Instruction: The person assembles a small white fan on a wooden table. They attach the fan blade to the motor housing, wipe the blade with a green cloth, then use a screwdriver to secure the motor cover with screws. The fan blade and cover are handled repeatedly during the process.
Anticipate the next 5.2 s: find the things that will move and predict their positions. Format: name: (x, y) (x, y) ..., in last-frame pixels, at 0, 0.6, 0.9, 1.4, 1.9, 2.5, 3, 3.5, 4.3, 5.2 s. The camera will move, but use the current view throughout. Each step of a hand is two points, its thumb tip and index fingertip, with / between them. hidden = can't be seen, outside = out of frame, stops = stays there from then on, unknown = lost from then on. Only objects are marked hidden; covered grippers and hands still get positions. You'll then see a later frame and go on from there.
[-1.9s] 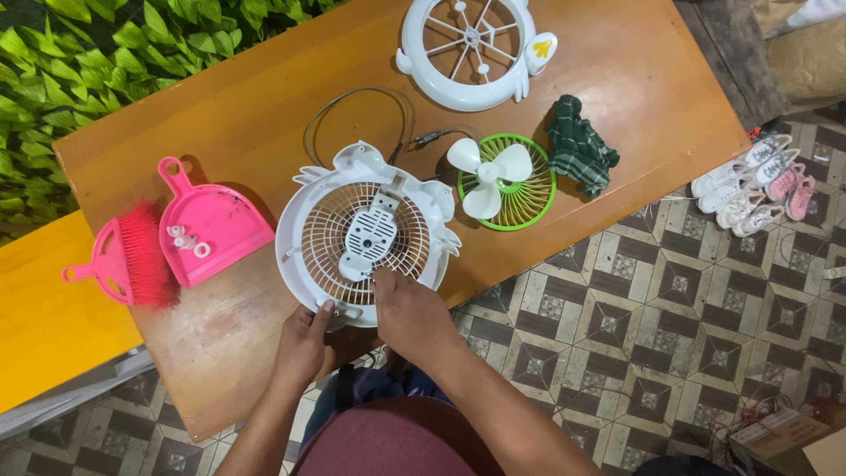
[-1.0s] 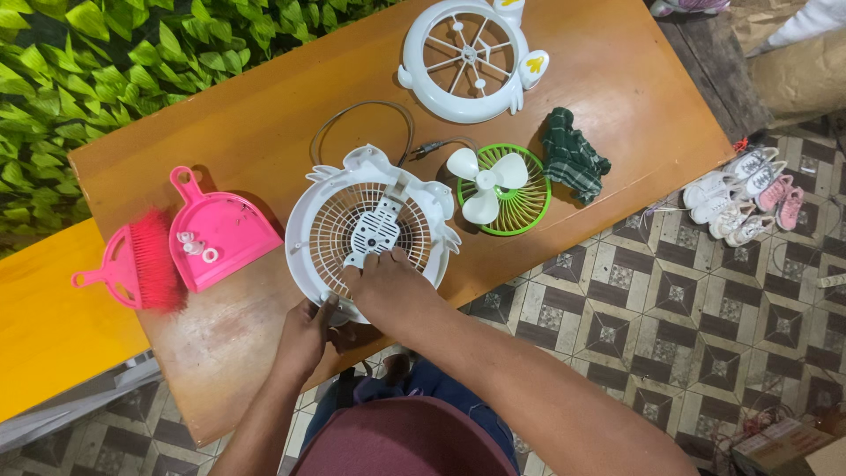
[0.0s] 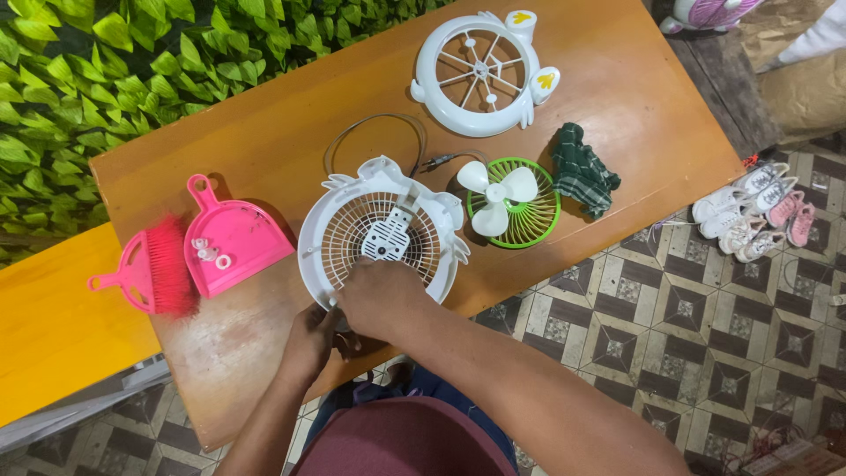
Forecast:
right hand: (345, 298)/(369, 295) (379, 299)/(377, 279) (362, 289)/(380, 284) (372, 297)/(370, 280) (369, 293)/(392, 287) (380, 302)/(384, 298) (377, 295)/(382, 290) (359, 293)/(382, 289) (379, 297)/(371, 272) (369, 267)/(381, 264)

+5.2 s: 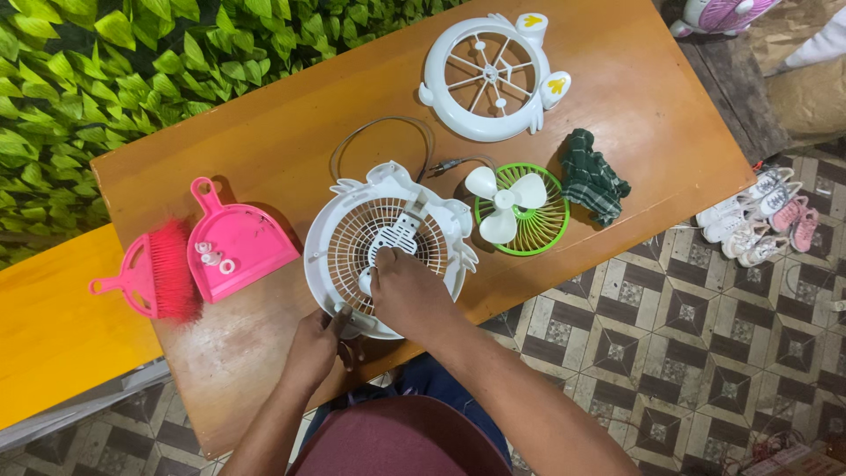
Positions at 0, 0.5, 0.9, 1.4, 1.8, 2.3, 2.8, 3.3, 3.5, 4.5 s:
left hand: (347, 307)/(357, 323) (348, 309)/(356, 327) (346, 308)/(354, 329) (341, 303)/(345, 332) (344, 284)/(348, 260) (355, 283)/(359, 265) (356, 278)/(358, 262) (358, 280)/(355, 262) (331, 277)/(328, 250) (319, 312)/(329, 332)
right hand: (374, 273)/(386, 270) (375, 289)/(379, 280) (364, 289)/(362, 279) (370, 285)/(374, 264) (343, 284)/(345, 271) (354, 280)/(356, 274) (348, 272)/(349, 271) (352, 272)/(362, 266) (351, 280)/(355, 267) (356, 275)/(353, 260)

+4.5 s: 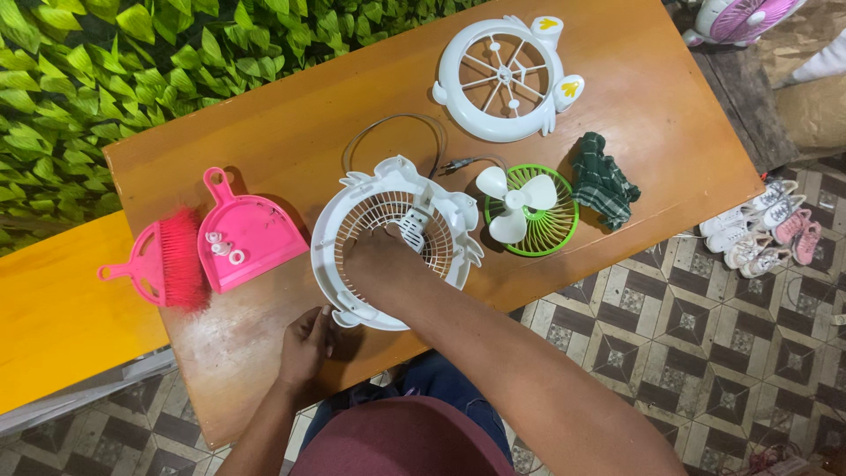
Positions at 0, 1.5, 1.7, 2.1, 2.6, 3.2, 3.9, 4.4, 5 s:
left hand: (325, 307)/(334, 328) (313, 304)/(330, 320) (312, 287)/(297, 267) (328, 284)/(319, 263) (338, 284)/(318, 236) (337, 283)/(320, 235) (350, 298)/(359, 280) (365, 280)/(366, 261) (359, 302)/(359, 272)
right hand: (365, 270)/(362, 255) (363, 280)/(365, 278) (358, 278)/(356, 272) (360, 271)/(365, 267) (366, 275)/(368, 257) (353, 281)/(348, 258) (367, 284)/(356, 255) (355, 278)/(361, 268) (358, 299)/(354, 260)

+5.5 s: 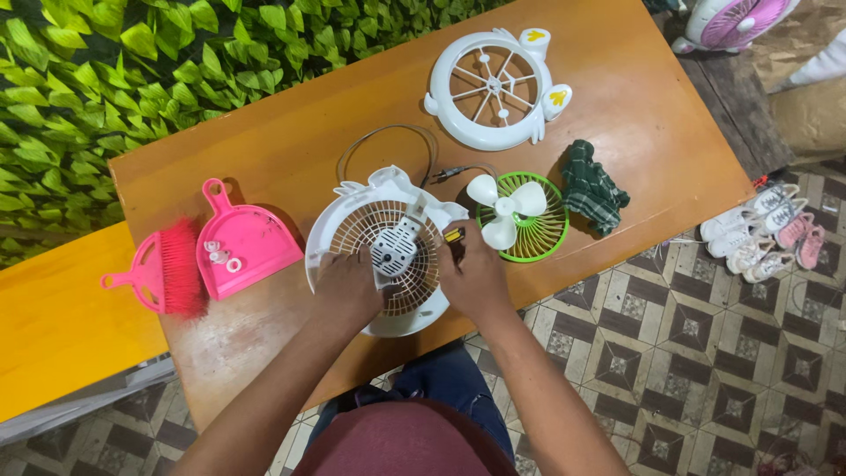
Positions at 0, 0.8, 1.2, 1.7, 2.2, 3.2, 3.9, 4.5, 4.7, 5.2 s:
white fan housing with grille and motor: (386, 253) (378, 229) (375, 233) (373, 233) (372, 231) (373, 236) stops
small yellow and black screwdriver: (452, 235) (408, 217) (404, 227) (402, 232) (403, 234) hidden hidden (425, 252) (416, 251) hidden
left hand: (391, 294)/(361, 251) (385, 257)/(365, 214) (381, 255)/(359, 220) (375, 256)/(357, 218) (375, 255)/(358, 218) (371, 256)/(357, 222) (385, 261)/(356, 225) stops
right hand: (438, 241)/(448, 230) (404, 226)/(409, 209) (401, 238)/(404, 221) (402, 241)/(402, 225) (402, 242)/(404, 227) (404, 236)/(398, 226) (424, 259)/(425, 250) (425, 259)/(435, 254) (418, 257)/(433, 257) (411, 265)/(413, 259)

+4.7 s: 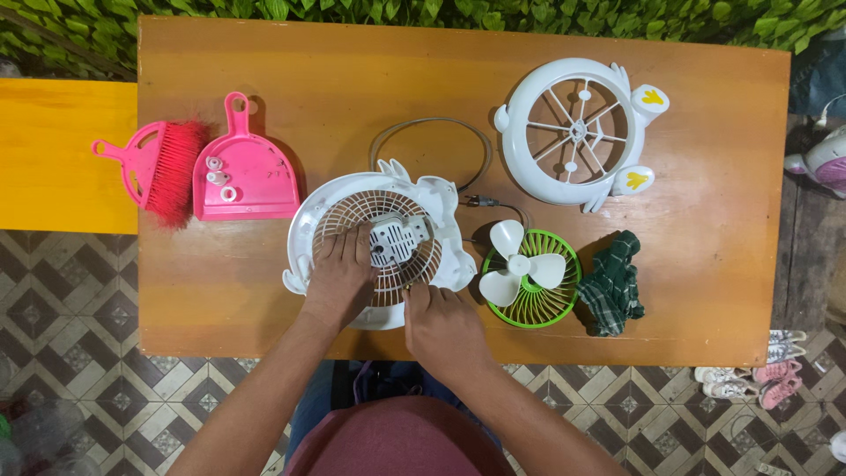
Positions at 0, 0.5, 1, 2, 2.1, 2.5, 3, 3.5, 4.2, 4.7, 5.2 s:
left hand: (378, 271)/(363, 223) (377, 268)/(365, 222) (371, 260)/(370, 222) (358, 274)/(354, 237) (336, 274)/(319, 242) (303, 255)/(310, 259) (298, 255)/(309, 270) stops
right hand: (406, 299)/(421, 308) (396, 298)/(401, 293) (379, 294)/(392, 283) (382, 283)/(384, 270) (380, 268)/(379, 265) (387, 261)/(390, 247) (385, 264)/(390, 252) (385, 270)/(398, 254) (394, 261)/(395, 244) (407, 264)/(401, 245) (411, 273)/(393, 237)

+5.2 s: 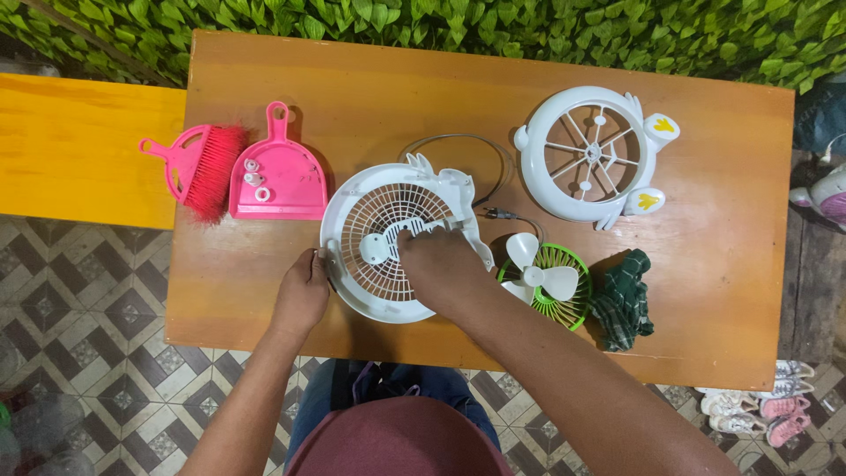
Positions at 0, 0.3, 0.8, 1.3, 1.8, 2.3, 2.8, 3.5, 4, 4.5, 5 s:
small yellow and black screwdriver: hidden hidden (413, 252) (430, 232) (420, 232) (418, 246) (415, 254) hidden hidden hidden hidden
left hand: (320, 253)/(327, 263) (320, 254)/(321, 256) (390, 274)/(378, 227) (399, 270)/(383, 224) (396, 268)/(382, 225) (395, 267)/(381, 226) (394, 267)/(380, 227) (395, 267)/(379, 225) (359, 258)/(326, 220) (333, 253)/(320, 273) (234, 282)/(263, 305)
right hand: (426, 270)/(411, 236) (424, 271)/(419, 244) (400, 261)/(407, 250) (422, 242)/(430, 229) (413, 236)/(420, 222) (411, 249)/(417, 235) (411, 258)/(415, 244) (406, 264)/(414, 245) (405, 245)/(404, 226) (415, 241)/(403, 211) (411, 231)/(409, 226)

